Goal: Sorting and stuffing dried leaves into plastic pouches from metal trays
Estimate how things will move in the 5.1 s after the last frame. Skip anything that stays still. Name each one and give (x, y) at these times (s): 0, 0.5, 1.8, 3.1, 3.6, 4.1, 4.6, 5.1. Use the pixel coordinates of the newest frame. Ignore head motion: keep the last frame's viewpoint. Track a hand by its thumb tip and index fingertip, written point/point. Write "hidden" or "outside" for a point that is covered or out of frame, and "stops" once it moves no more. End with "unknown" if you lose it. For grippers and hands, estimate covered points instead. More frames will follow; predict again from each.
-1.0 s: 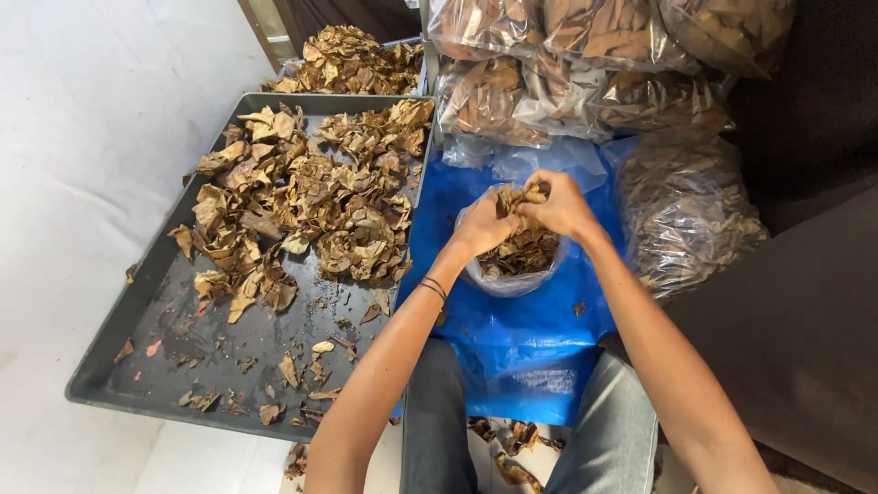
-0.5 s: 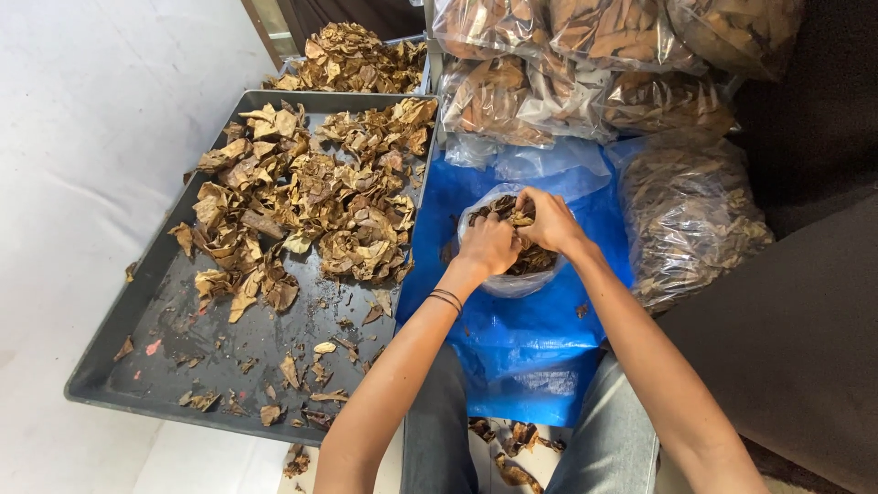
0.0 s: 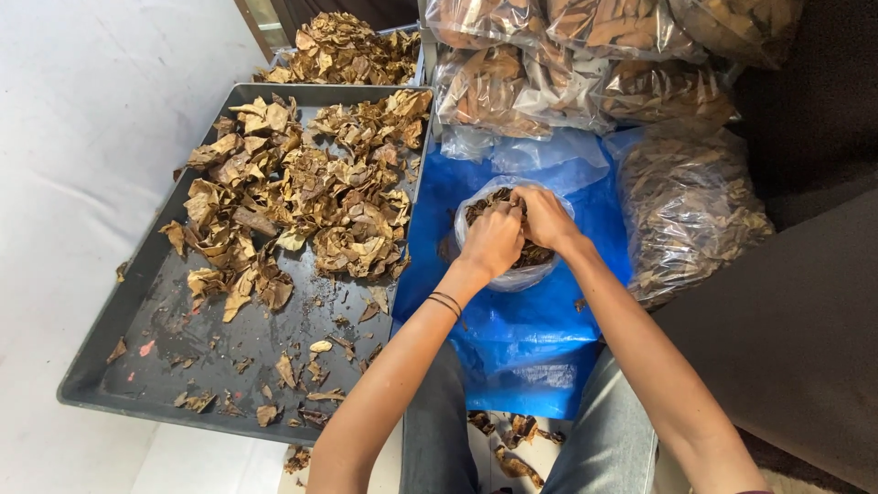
handful of crumpled dried leaves: (512, 210) (528, 227) hidden hidden hidden hidden hidden hidden
bunch of tan dried leaf pieces: (241, 284) (241, 284) (241, 284) (241, 284) (241, 284) (265, 273) (267, 266) (260, 266)
left hand: (518, 233)/(516, 211) (522, 263)/(519, 231) (517, 250)/(516, 258) (514, 228)/(518, 222) (355, 239)/(375, 231) (267, 285)/(261, 261) (251, 268)/(248, 252) (227, 275)/(219, 265)
right hand: (519, 227)/(514, 207) (532, 246)/(520, 219) (521, 227)/(519, 222) (519, 189)/(510, 184) (393, 213)/(381, 203) (304, 263)/(289, 250) (269, 274)/(264, 257) (274, 255)/(268, 243)

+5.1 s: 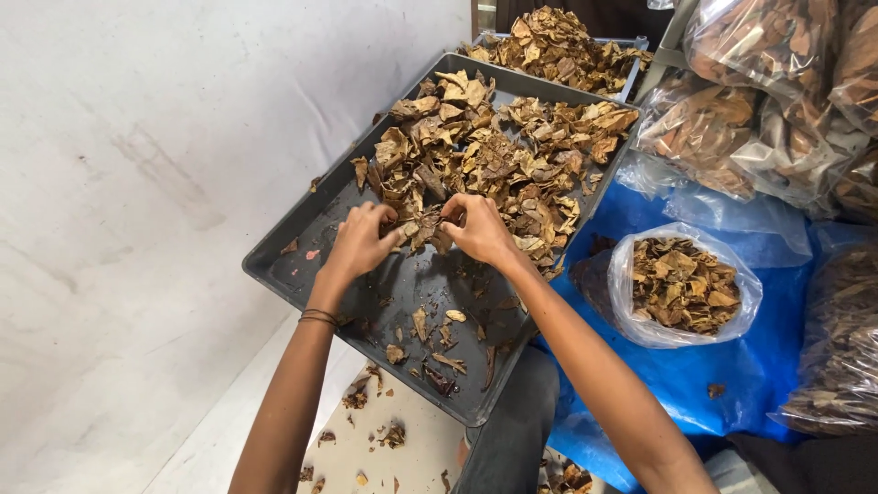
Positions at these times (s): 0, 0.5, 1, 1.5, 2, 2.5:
bunch of tan dried leaf pieces: (421, 231) (407, 239) (407, 237) (407, 235) (387, 239) (381, 237)
left hand: (402, 230)/(396, 218) (396, 250)/(396, 245) (387, 238)/(386, 235) (383, 238)/(383, 235) (374, 233)/(372, 229) (362, 237)/(357, 234)
right hand: (447, 227)/(445, 214) (430, 243)/(430, 233) (425, 246)/(426, 239) (427, 232)/(426, 223) (409, 249)/(411, 240) (409, 246)/(405, 240)

